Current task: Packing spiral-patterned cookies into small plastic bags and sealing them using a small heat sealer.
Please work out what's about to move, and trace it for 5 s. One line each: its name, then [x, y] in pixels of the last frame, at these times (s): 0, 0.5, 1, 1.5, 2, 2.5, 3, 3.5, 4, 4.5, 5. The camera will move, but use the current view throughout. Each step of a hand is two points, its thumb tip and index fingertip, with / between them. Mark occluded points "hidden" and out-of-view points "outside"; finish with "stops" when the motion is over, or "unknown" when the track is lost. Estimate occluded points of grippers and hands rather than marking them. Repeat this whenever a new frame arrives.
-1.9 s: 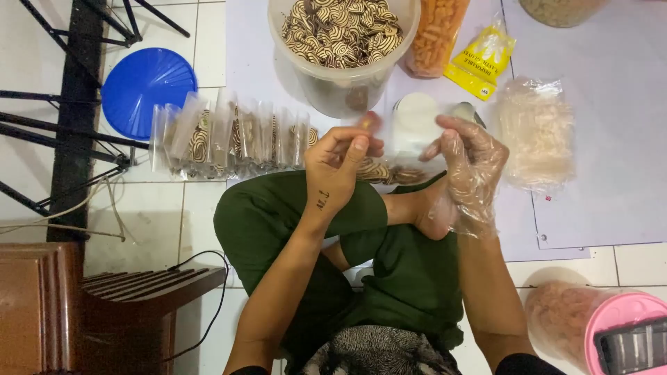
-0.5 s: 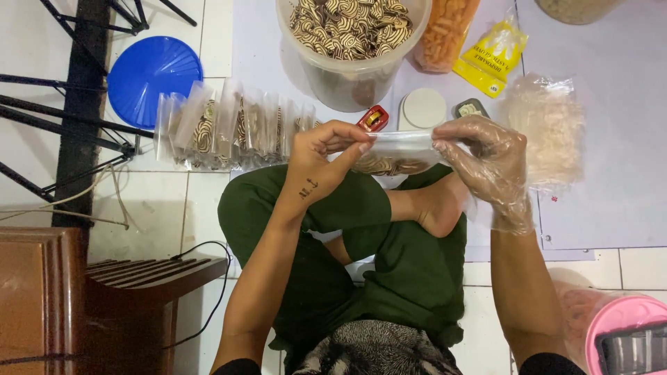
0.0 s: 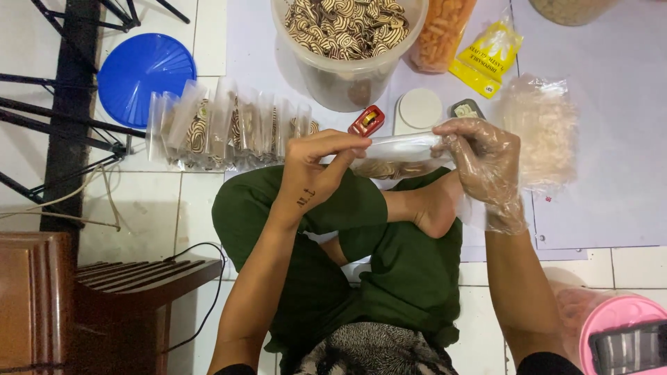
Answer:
left hand: [359, 145]/[370, 139] [359, 146]/[366, 131] [353, 147]/[366, 141] [355, 140]/[364, 126] [351, 141]/[365, 139] [355, 133]/[365, 127] [360, 143]/[365, 130] [350, 128]/[364, 124] [355, 130]/[361, 120] [349, 125]/[363, 118] [355, 131]/[363, 122]
right hand: [444, 132]/[437, 131] [433, 142]/[435, 120] [441, 141]/[435, 135] [432, 138]/[434, 122] [445, 137]/[439, 131] [440, 126]/[442, 121] [439, 137]/[442, 128] [444, 130]/[443, 126] [443, 132]/[449, 115] [447, 129]/[448, 125] [445, 134]/[450, 122]

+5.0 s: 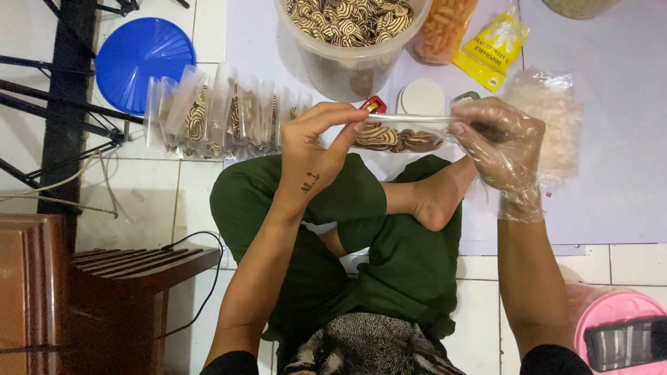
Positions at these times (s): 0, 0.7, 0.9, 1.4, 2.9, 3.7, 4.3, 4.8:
clear bag of spiral cookies: [402, 134] [403, 137] [408, 128] [410, 148] [476, 152] [489, 148] [464, 148] [437, 150]
left hand: [359, 120]/[368, 110] [377, 136]/[360, 81] [360, 136]/[349, 93] [379, 146]/[381, 137] [235, 198]/[184, 196] [368, 149]/[355, 126] [359, 123]/[356, 124] [358, 127]/[357, 128]
right hand: [451, 126]/[456, 113] [438, 123]/[427, 117] [440, 122]/[433, 116] [433, 150]/[425, 132] [515, 157]/[515, 140] [524, 153]/[526, 138] [497, 153]/[496, 140] [476, 154]/[469, 143]

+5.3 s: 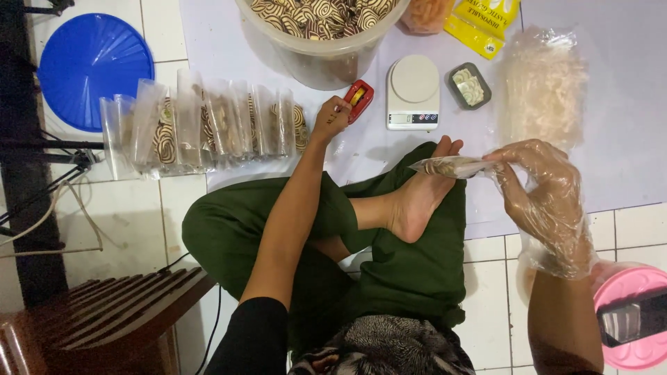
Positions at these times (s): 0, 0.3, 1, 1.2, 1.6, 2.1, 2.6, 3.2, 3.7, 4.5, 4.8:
clear bag of spiral cookies: [451, 167] [449, 167] [443, 170] [444, 170] [445, 170] [442, 169] [442, 171] [466, 176] [459, 187] [437, 210] [434, 211]
left hand: [347, 109]/[347, 111] [347, 106]/[347, 110] [346, 110]/[348, 113] [344, 112]/[345, 114] [341, 114]/[344, 115] [340, 115]/[340, 115] [340, 113]/[340, 112] [339, 120]/[338, 118] [370, 144]/[371, 139] [427, 202]/[425, 177] [427, 198]/[418, 189]
right hand: [497, 171]/[490, 161] [497, 171]/[489, 161] [490, 175]/[480, 164] [491, 175]/[483, 164] [490, 175]/[482, 165] [487, 173]/[478, 162] [486, 176]/[478, 164] [500, 187]/[502, 160] [483, 191]/[490, 169] [448, 218]/[451, 198] [447, 219]/[451, 200]

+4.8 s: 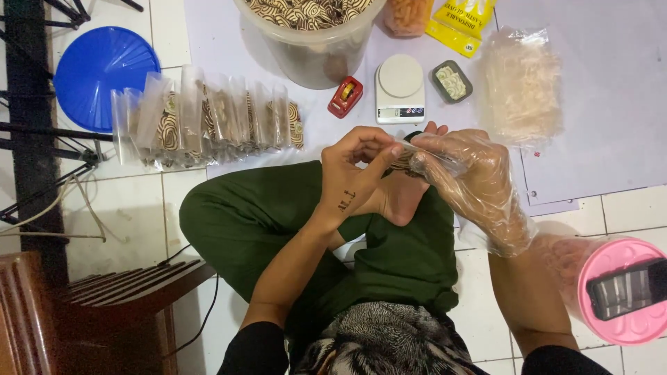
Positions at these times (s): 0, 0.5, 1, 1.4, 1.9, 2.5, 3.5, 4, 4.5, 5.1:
clear bag of spiral cookies: [407, 157] [409, 160] [411, 163] [411, 166] [386, 159] [115, 115] [147, 111] [165, 118] stops
left hand: [401, 149]/[393, 141] [405, 141]/[400, 141] [408, 147]/[410, 141] [404, 151]/[405, 147] [352, 145]/[353, 146] [71, 124]/[74, 124] [98, 108]/[76, 99] [462, 217]/[436, 191] [449, 218]/[446, 213] [344, 163]/[341, 156]
right hand: [419, 163]/[419, 143] [421, 163]/[422, 145] [424, 167]/[425, 150] [424, 173]/[422, 156] [385, 183]/[396, 135] [487, 123]/[469, 129] [467, 123]/[414, 109] [536, 139]/[420, 88] [538, 134]/[447, 107] [376, 111]/[370, 90]

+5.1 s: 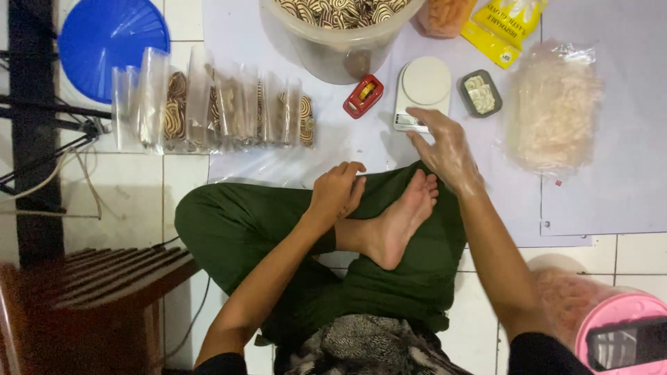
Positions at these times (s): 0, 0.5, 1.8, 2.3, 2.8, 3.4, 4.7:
red tape dispenser: [363, 96] [376, 103] [373, 123] stops
left hand: [363, 179]/[361, 170] [356, 147]/[350, 128] [368, 109]/[377, 107] [365, 116]/[378, 116] [363, 117]/[376, 117] [363, 116]/[375, 119] [363, 121]/[367, 109]
right hand: [409, 134]/[406, 111] [386, 100]/[383, 80] [374, 126]/[380, 125] [370, 127]/[377, 124] stops

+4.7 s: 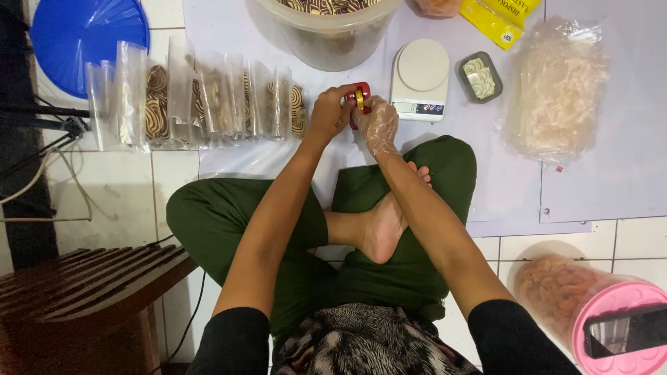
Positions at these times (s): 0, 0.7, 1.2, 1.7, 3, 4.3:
red tape dispenser: [359, 103] [360, 102] [359, 103] [362, 94] [355, 75] [355, 75]
left hand: [353, 101]/[355, 88] [361, 98]/[358, 92] [349, 133]/[343, 119] [369, 119]/[348, 101] [440, 228]/[415, 233] [365, 176]/[359, 179]
right hand: [359, 109]/[364, 106] [359, 108]/[362, 108] [371, 97]/[371, 95] [365, 96]/[373, 91] [518, 98]/[470, 51] [569, 90]/[589, 77]

